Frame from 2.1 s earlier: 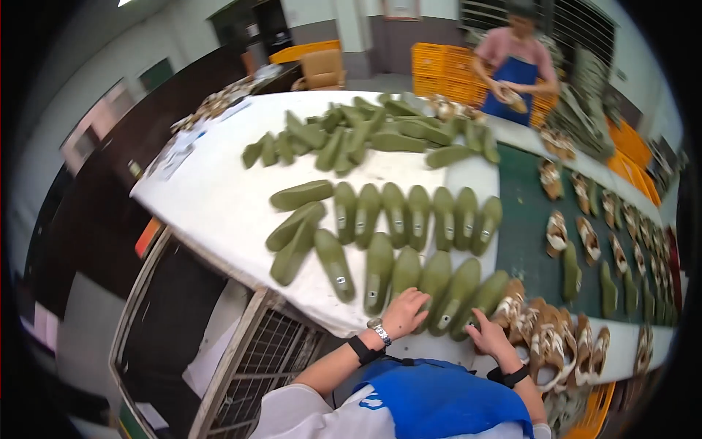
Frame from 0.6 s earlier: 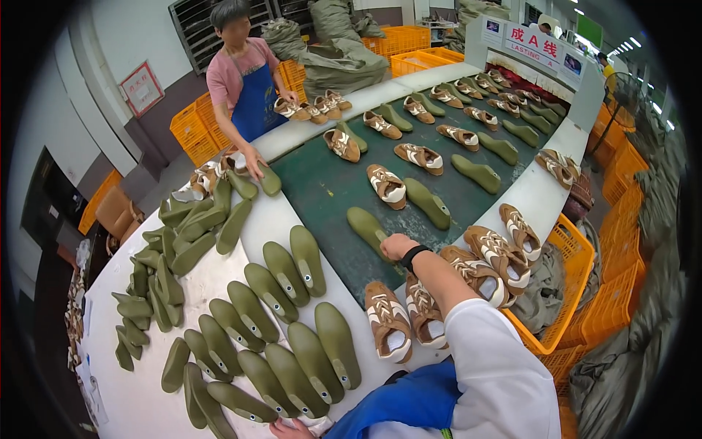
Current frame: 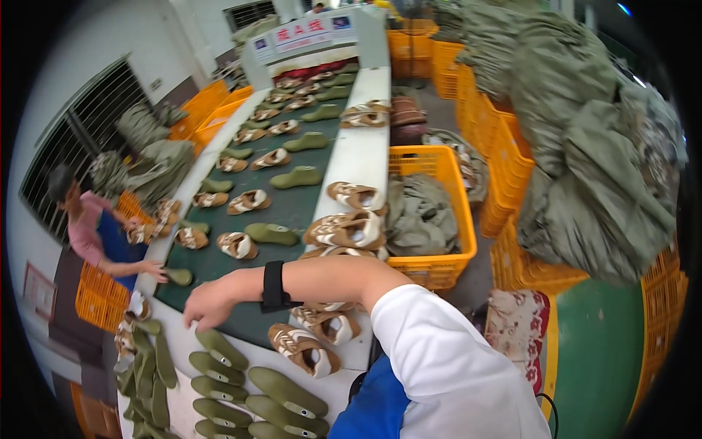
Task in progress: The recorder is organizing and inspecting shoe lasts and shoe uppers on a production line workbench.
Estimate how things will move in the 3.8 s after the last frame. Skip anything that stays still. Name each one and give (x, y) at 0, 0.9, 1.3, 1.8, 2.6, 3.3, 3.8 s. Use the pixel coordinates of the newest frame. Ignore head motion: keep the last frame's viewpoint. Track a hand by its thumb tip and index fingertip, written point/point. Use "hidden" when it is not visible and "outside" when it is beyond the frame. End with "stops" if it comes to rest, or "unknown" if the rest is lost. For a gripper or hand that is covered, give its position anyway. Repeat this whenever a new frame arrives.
green shoe last: (247, 282) (255, 262) stops
brown and white shoe upper: hidden (306, 291) (306, 291) (306, 291) (296, 307) stops
left hand: outside (329, 388)/(309, 379) (342, 364)/(318, 358) (318, 408)/(291, 403) (312, 341)/(281, 332) (311, 331)/(293, 309) (301, 332)/(289, 314)
right hand: (205, 334)/(194, 332) (361, 333)/(351, 324) (342, 288)/(331, 279) (350, 295)/(335, 279) (344, 314)/(332, 307) (319, 323)/(305, 309) (313, 307)/(300, 300)

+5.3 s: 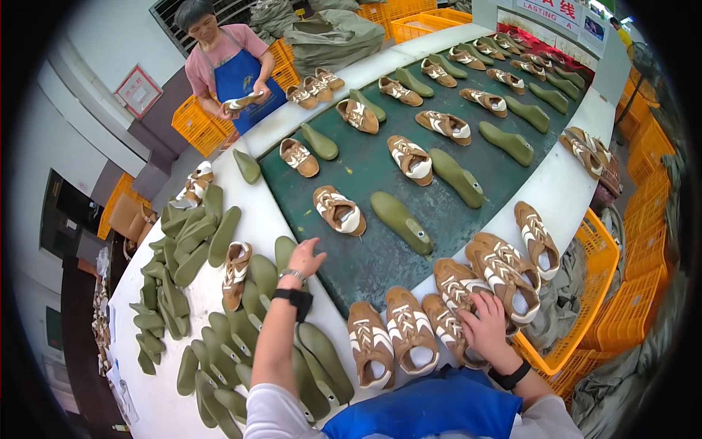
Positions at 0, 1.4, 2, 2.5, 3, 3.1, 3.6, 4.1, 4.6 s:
green shoe last: (286, 252) (339, 283) (348, 288) stops
left hand: (323, 256)/(316, 238) (381, 323)/(371, 301) (400, 376)/(394, 356) (347, 401)/(332, 387) (327, 404)/(308, 390) (333, 402)/(313, 387) (335, 404)/(313, 385) (338, 408)/(328, 386) (340, 406)/(321, 386)
right hand: (467, 325)/(465, 314) (462, 319)/(460, 311) (462, 317)/(460, 309) (455, 325)/(454, 311) (343, 394)/(321, 377) (345, 394)/(322, 376) (345, 398)/(320, 382) (336, 401)/(321, 385) (339, 390)/(330, 381)

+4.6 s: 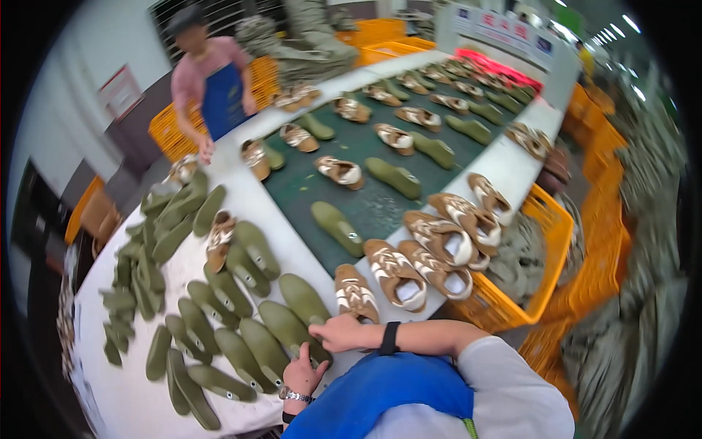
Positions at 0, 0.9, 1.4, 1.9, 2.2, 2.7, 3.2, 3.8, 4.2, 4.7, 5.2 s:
brown and white shoe upper: (355, 294) (359, 292) (302, 202) (299, 192) stops
brown and white shoe upper: (219, 240) (219, 240) (219, 240) (219, 240) (214, 247) (208, 224) (249, 311) (292, 320) (275, 325) (266, 344) (268, 311)
left hand: (327, 365)/(305, 344) (330, 369)/(309, 352) (308, 371)/(284, 353) (307, 376)/(285, 362) (308, 374)/(285, 361) (307, 371)/(285, 359) (289, 336)/(238, 311) (303, 339)/(291, 310) (273, 332)/(287, 319) (262, 343)/(273, 332) (283, 344)/(252, 326)
right hand: (324, 342)/(315, 334) (372, 323)/(362, 310) (316, 210)/(308, 207) (266, 221)/(254, 216) (235, 243)/(219, 233) (227, 224)/(233, 229) (293, 335)/(299, 336) (325, 373)/(323, 365) (305, 334)/(293, 313) (289, 349)/(268, 331) (294, 319)/(281, 295)

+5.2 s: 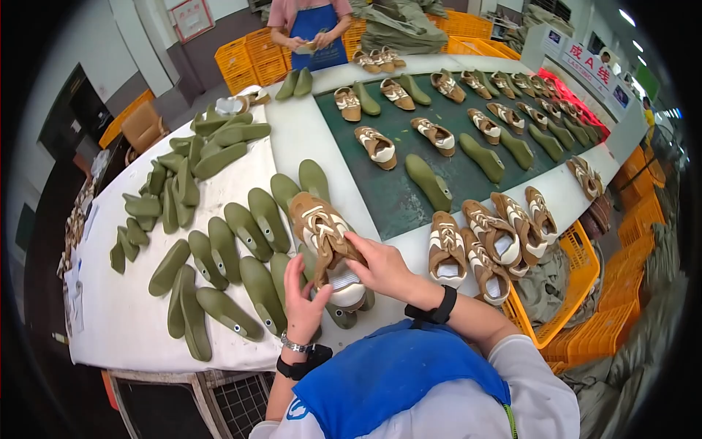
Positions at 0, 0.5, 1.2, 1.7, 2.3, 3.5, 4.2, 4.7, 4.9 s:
green shoe last: hidden hidden (354, 253) (388, 212) (383, 201) (402, 190) stops
brown and white shoe upper: (328, 246) (328, 248) (321, 253) (299, 293) (323, 287) (347, 268) (358, 279) (368, 288) (351, 286)
left hand: (328, 285)/(301, 257) (317, 269)/(306, 251) (296, 262)/(290, 236) (278, 298)/(269, 277) (312, 288)/(306, 268) (343, 282)/(340, 276) (353, 284)/(348, 276) (362, 286)/(363, 268) (345, 291)/(344, 270)
right hand: (351, 263)/(347, 235) (354, 265)/(347, 244) (358, 302)/(354, 284) (388, 227)/(385, 221) (397, 228)/(383, 214) (355, 308)/(359, 297) (356, 288)/(349, 276) (371, 283)/(362, 266) (374, 309)/(364, 290)

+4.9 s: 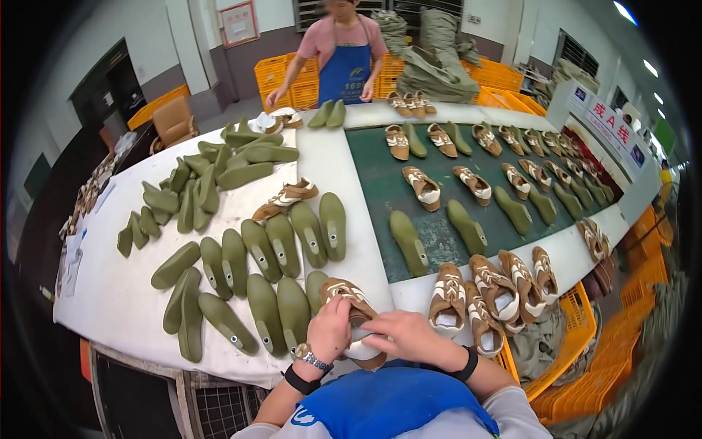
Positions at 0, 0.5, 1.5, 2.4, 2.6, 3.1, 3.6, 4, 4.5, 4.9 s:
brown and white shoe upper: (352, 318) (407, 240) (375, 191) (388, 184) stops
brown and white shoe upper: (285, 200) (285, 200) (285, 200) (358, 239) (409, 252) (454, 280) (459, 282) (465, 293) (473, 294) (463, 292)
brown and white shoe upper: hidden hidden hidden (288, 190) (288, 190) (276, 200) (306, 167) (433, 289) (400, 300) (398, 296)
left hand: (346, 322)/(348, 303) (321, 336)/(310, 313) (266, 258)/(266, 235) (352, 249)/(371, 231) (351, 242)/(354, 210) (315, 193)/(304, 181) (317, 165)/(316, 148) (401, 322)/(429, 305) (388, 346)/(401, 327) (295, 356)/(288, 333)
right hand: (371, 343)/(365, 325) (421, 269)/(422, 252) (381, 215)/(381, 208) (392, 270)/(387, 247) (437, 294)/(442, 278) (458, 322)/(461, 314) (457, 331)/(459, 313) (459, 336)/(462, 318) (456, 335)/(457, 319) (388, 358)/(373, 348)

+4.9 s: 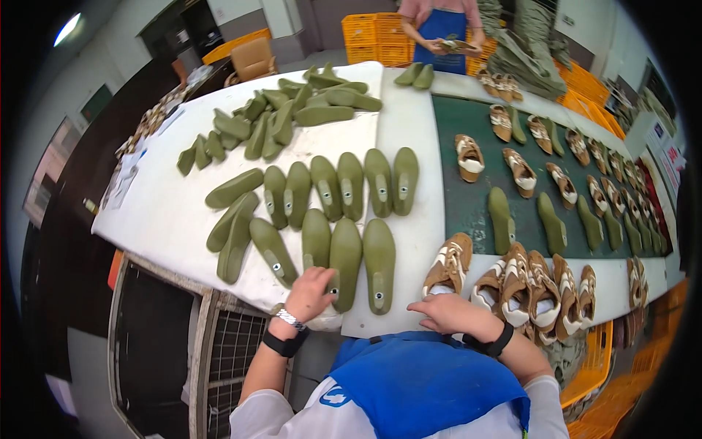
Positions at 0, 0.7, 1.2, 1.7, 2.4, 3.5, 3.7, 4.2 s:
green shoe last: (378, 264) (395, 270) (407, 267) stops
green shoe last: (344, 263) (365, 268) (378, 263) stops
green shoe last: (316, 248) (337, 265) (349, 261) stops
green shoe last: (273, 252) (273, 252) (271, 248) (320, 269) stops
green shoe last: (297, 194) (297, 194) (297, 194) (297, 194) (298, 197) (293, 269) (292, 267) (304, 273)
green shoe last: (275, 196) (275, 196) (275, 196) (275, 196) (274, 192) (267, 267) (266, 265) (277, 278)
left hand: (333, 297)/(333, 272) (345, 290)/(321, 267) (284, 259)/(259, 248) (327, 299)/(309, 281) (295, 192)/(279, 200) (293, 285)/(277, 284) (295, 284)/(269, 271) (237, 247)/(225, 223)
right hand: (422, 323)/(411, 309) (381, 288)/(388, 264) (391, 284)/(398, 263) (392, 285)/(400, 265) (391, 289)/(399, 270) (392, 283)/(399, 265) (391, 281)/(398, 263) (401, 284)/(405, 267)

